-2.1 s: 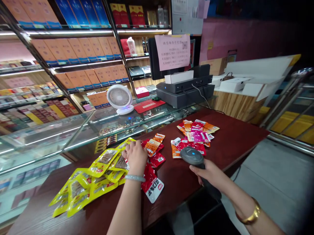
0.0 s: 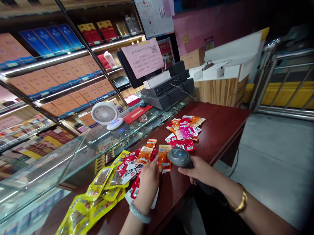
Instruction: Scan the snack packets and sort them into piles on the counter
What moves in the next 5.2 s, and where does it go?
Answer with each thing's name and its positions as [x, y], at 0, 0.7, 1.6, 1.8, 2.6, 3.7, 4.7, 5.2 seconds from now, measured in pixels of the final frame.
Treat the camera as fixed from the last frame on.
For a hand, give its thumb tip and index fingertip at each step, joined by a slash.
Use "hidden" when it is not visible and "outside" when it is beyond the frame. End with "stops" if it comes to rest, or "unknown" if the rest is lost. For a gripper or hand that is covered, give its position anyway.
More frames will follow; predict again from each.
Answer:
gray handheld barcode scanner: [183, 161] [183, 163] [196, 157] [197, 154] [189, 154] [196, 159] [196, 160] [206, 155]
orange snack packet: [165, 158] [146, 168] [165, 167] stops
red and white snack packet: [184, 146] [184, 146] [179, 144] [176, 149] [144, 162] hidden hidden hidden
red and white snack packet: [172, 139] [172, 139] [172, 139] [172, 139] [172, 139] [171, 144] [156, 149] [146, 157]
left hand: [159, 168]/[159, 157] [142, 175]/[136, 166] [178, 147]/[170, 147] [176, 151]/[168, 148] [143, 166]/[132, 160] [169, 142]/[165, 137] [157, 147]/[155, 142] [187, 136]/[180, 129]
right hand: [177, 170]/[179, 168] [178, 172]/[181, 171] [191, 164]/[195, 164] [191, 161]/[195, 163] [184, 161]/[189, 164] [190, 167]/[194, 168] [190, 168]/[194, 168] [200, 161]/[203, 162]

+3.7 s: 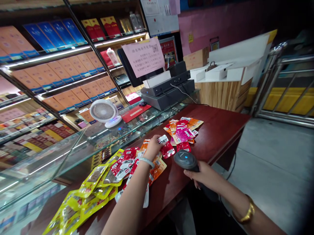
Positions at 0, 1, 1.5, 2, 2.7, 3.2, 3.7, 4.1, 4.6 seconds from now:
gray handheld barcode scanner: [189, 163] [189, 164] [200, 160] [194, 163] [182, 169] [193, 164] [204, 161] [191, 168] [182, 170]
red and white snack packet: [166, 146] [151, 150] [140, 157] [140, 157] hidden hidden hidden hidden hidden
magenta snack packet: [183, 136] [183, 136] [185, 134] [177, 140] [135, 156] stops
red and white snack packet: [184, 147] [184, 147] [184, 147] [184, 147] [184, 147] [184, 147] [180, 147] [170, 149] [148, 153]
left hand: [165, 144]/[162, 138] [153, 148]/[151, 143] [183, 139]/[177, 131] [170, 138]/[171, 141] [131, 152]/[132, 155] [161, 147]/[160, 149] [178, 145]/[173, 149] [166, 148]/[163, 152] [145, 154]/[142, 156]
right hand: [182, 171]/[187, 172] [182, 172]/[186, 172] [193, 166]/[196, 166] [187, 170]/[192, 171] [176, 178]/[181, 177] [186, 171]/[190, 171] [198, 167]/[201, 169] [185, 176]/[189, 176] [176, 179]/[180, 178]

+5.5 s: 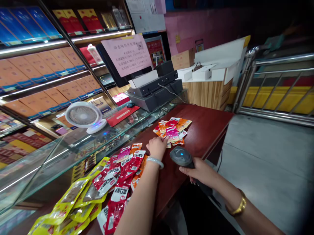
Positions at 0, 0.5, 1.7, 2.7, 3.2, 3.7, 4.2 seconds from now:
gray handheld barcode scanner: [184, 161] [188, 159] [166, 174] [182, 166] [177, 170] [171, 174] [160, 167]
magenta snack packet: [172, 134] [171, 139] [123, 154] stops
magenta snack packet: [164, 144] [164, 144] [164, 144] [167, 141] [161, 156] [153, 152] [116, 168]
left hand: [168, 138]/[163, 143] [165, 138]/[164, 142] [129, 159]/[124, 157] [166, 146]/[163, 142] [151, 161]/[152, 163] [143, 160]/[145, 161] [109, 173]/[108, 175]
right hand: [178, 169]/[183, 168] [182, 167]/[187, 167] [159, 185]/[163, 180] [176, 176]/[179, 173] [171, 181]/[175, 177] [165, 186]/[170, 184] [153, 177]/[157, 175]

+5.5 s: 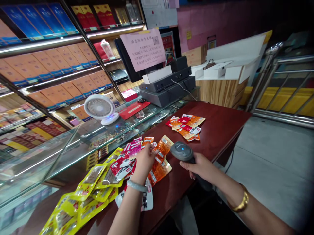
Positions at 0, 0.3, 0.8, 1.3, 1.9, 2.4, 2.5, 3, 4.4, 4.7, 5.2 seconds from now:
gray handheld barcode scanner: [185, 155] [170, 159] [165, 163] [177, 159] [206, 155] [209, 156] [207, 156] [207, 159] [191, 164] [204, 158] [212, 156]
orange snack packet: [163, 148] [152, 152] [133, 155] [137, 153] stops
orange snack packet: [185, 133] [185, 133] [185, 133] [185, 133] [188, 134] [185, 139] [184, 142] [183, 144] [155, 164] [154, 168] [154, 168]
orange snack packet: [195, 138] [195, 138] [195, 138] [195, 138] [195, 138] [195, 138] [195, 138] [195, 138] [195, 138] [195, 138] [188, 146]
left hand: [156, 151]/[154, 149] [145, 155]/[144, 153] [125, 157]/[125, 157] [133, 152]/[131, 150] [187, 145]/[184, 132] [192, 160]/[186, 145] [188, 161]/[185, 148] [183, 143]/[175, 137] [152, 153]/[147, 145] [188, 146]/[188, 135] [192, 159]/[191, 151]
right hand: [178, 163]/[182, 165] [162, 167]/[168, 168] [157, 172]/[163, 171] [171, 167]/[175, 167] [200, 161]/[202, 161] [204, 163]/[204, 161] [202, 163]/[203, 163] [201, 166]/[203, 165] [186, 173]/[188, 171] [200, 166]/[199, 164] [207, 163]/[205, 162]

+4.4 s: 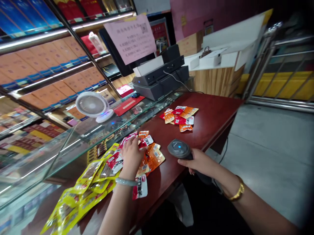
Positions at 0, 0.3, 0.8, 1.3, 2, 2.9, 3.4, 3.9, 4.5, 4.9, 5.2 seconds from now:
gray handheld barcode scanner: [182, 153] [195, 147] [202, 144] [196, 146] [188, 148] [202, 145] [200, 145] [196, 149] [182, 151] [160, 140] [166, 137]
orange snack packet: [185, 128] [185, 128] [180, 136] [178, 140] [152, 148] [152, 148] [152, 148] [152, 148] hidden hidden hidden
red and white snack packet: [184, 121] [184, 121] [184, 121] [184, 121] [184, 121] [186, 122] [185, 130] [176, 135] [160, 138] [136, 149] [139, 150]
left hand: [146, 146]/[142, 138] [181, 136]/[181, 126] [184, 148]/[184, 141] [176, 146]/[170, 142] [142, 148]/[140, 146] [187, 133]/[185, 123] [178, 130]/[179, 125] [171, 131]/[169, 132] [154, 135]/[153, 136] [131, 145]/[129, 146] [160, 123]/[157, 125]
right hand: [177, 161]/[180, 160] [190, 154]/[191, 153] [197, 151]/[196, 150] [190, 153]/[192, 154] [183, 157]/[185, 155] [196, 152]/[197, 151] [194, 152]/[195, 151] [191, 157]/[192, 155] [177, 161]/[180, 159] [155, 150]/[159, 150] [161, 144]/[166, 144]

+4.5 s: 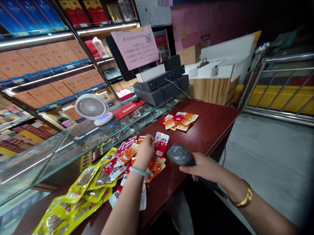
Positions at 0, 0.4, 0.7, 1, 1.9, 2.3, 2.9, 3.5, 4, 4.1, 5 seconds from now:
gray handheld barcode scanner: [183, 159] [161, 147] [167, 143] [181, 136] [173, 135] [176, 133] [176, 124] [166, 131] [185, 137] [188, 136] [182, 135]
red and white snack packet: [160, 144] [135, 155] [139, 157] [142, 158] stops
orange snack packet: [169, 123] [169, 123] [169, 123] [169, 123] [154, 126] [146, 136] [139, 138] hidden hidden hidden hidden
red and white snack packet: hidden hidden [165, 120] [165, 120] [165, 120] [165, 120] [167, 119] [152, 131] [153, 141] stops
orange snack packet: [182, 127] [182, 127] [182, 127] [182, 127] [182, 127] [182, 127] [182, 127] [182, 127] [182, 127] [182, 127] [159, 133]
left hand: [154, 141]/[153, 141] [130, 150]/[127, 152] [160, 129]/[157, 131] [171, 124]/[163, 126] [149, 127]/[150, 129] [148, 130]/[144, 130] [165, 123]/[162, 122] [151, 127]/[152, 129] [158, 129]/[155, 131] [166, 126]/[163, 130] [153, 131]/[154, 132]
right hand: [178, 169]/[181, 167] [157, 157]/[160, 157] [163, 150]/[167, 151] [177, 140]/[182, 142] [168, 141]/[175, 140] [171, 138]/[178, 138] [171, 128]/[178, 130] [161, 137]/[169, 137] [180, 144]/[186, 143] [183, 142]/[190, 143] [177, 141]/[183, 140]

